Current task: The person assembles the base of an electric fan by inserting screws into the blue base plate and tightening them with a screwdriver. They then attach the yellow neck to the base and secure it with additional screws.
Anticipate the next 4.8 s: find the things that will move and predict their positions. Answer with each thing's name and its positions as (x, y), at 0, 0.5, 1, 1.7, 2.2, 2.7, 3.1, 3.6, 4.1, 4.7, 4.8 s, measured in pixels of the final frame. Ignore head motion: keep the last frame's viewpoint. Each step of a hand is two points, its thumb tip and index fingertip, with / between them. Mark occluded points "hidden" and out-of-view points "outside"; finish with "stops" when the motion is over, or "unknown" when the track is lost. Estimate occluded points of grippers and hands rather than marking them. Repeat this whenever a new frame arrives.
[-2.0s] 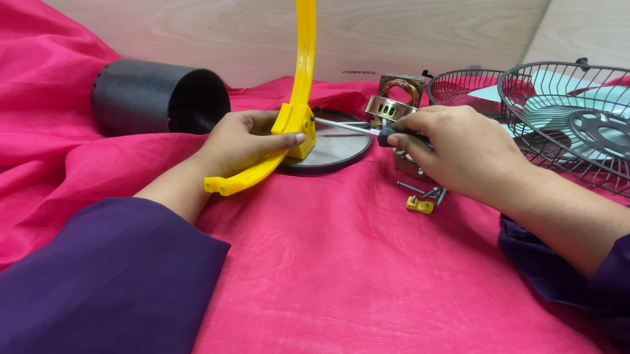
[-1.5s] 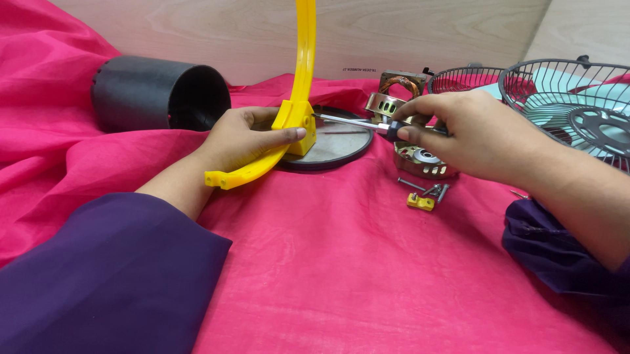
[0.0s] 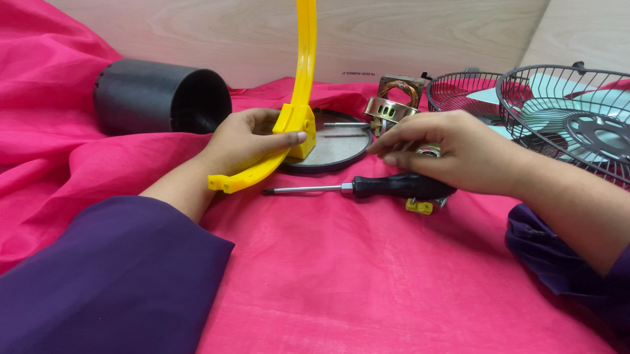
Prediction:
black-handled screwdriver: (360, 187) (360, 187) (360, 187) (360, 187) (360, 187) (360, 187) (360, 187) (360, 187) (339, 187) (326, 185) (322, 186)
small yellow plastic clamp: hidden (546, 201) (531, 198) (500, 193) (504, 194) (479, 203) stops
bunch of metal screws: (440, 203) (440, 203) (440, 203) (440, 203) (440, 203) (440, 203) (440, 203) (440, 203) (449, 196) (453, 199) (453, 199)
right hand: (390, 162)/(373, 148) (515, 153)/(488, 151) (539, 216)/(517, 188) (504, 197)/(484, 179) (499, 198)/(478, 181) (507, 201)/(487, 161) (507, 220)/(509, 178) (471, 195)/(448, 161) (453, 203)/(440, 181) (413, 200)/(394, 163) (407, 206)/(392, 166)

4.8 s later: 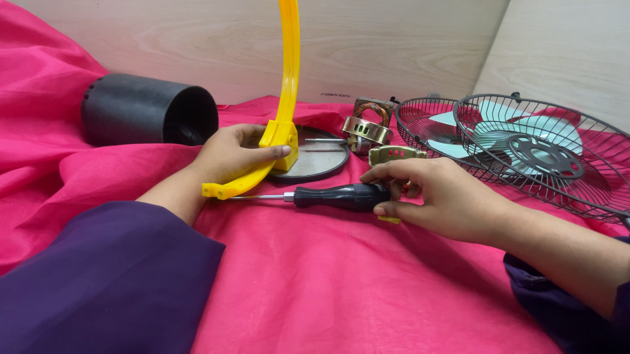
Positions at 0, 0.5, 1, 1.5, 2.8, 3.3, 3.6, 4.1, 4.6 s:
yellow curved fan neck on round base: (282, 139) (281, 139) (281, 139) (281, 137) (281, 138) (283, 137) (285, 135) (288, 125) (280, 136)
small yellow plastic clamp: (390, 218) (390, 218) (390, 218) (396, 219) hidden hidden hidden (444, 212) hidden
bunch of metal screws: (416, 207) (419, 210) (418, 211) (420, 203) (443, 205) (447, 204) (447, 204) (447, 204) hidden
small metal nut: hidden hidden hidden hidden (401, 212) (414, 210) (426, 208) (377, 159) (286, 143)
left hand: (284, 149)/(274, 136) (284, 151)/(275, 138) (284, 151)/(275, 136) (285, 148)/(275, 136) (285, 149)/(275, 136) (285, 147)/(277, 134) (291, 146)/(273, 133) (302, 134)/(273, 124) (278, 130)/(261, 115)
right hand: (377, 214)/(364, 179) (418, 196)/(390, 181) (413, 209)/(408, 200) (396, 215)/(389, 198) (418, 220)/(406, 201) (413, 214)/(413, 202) (428, 209)/(425, 200) (387, 161)/(378, 155) (291, 144)/(288, 149)

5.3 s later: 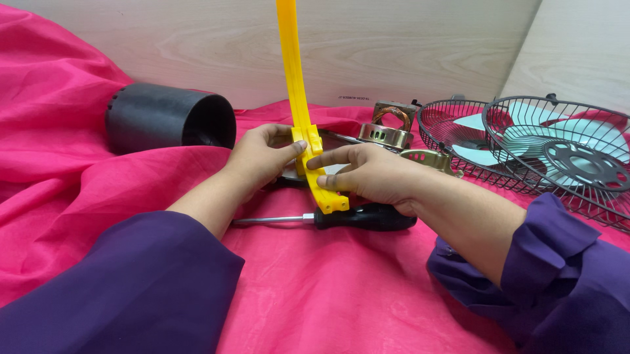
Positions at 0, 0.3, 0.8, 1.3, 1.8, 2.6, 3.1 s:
left hand: (302, 143)/(296, 134) (307, 146)/(298, 130) (313, 196)/(293, 124) (315, 219)/(293, 118) (315, 214)/(295, 120) (319, 185)/(287, 111) (313, 165)/(293, 107)
right hand: (321, 182)/(309, 166) (316, 176)/(311, 163) (347, 239)/(325, 147) (339, 233)/(311, 145) (337, 232)/(315, 145) (355, 159)/(344, 125) (416, 133)/(408, 116)

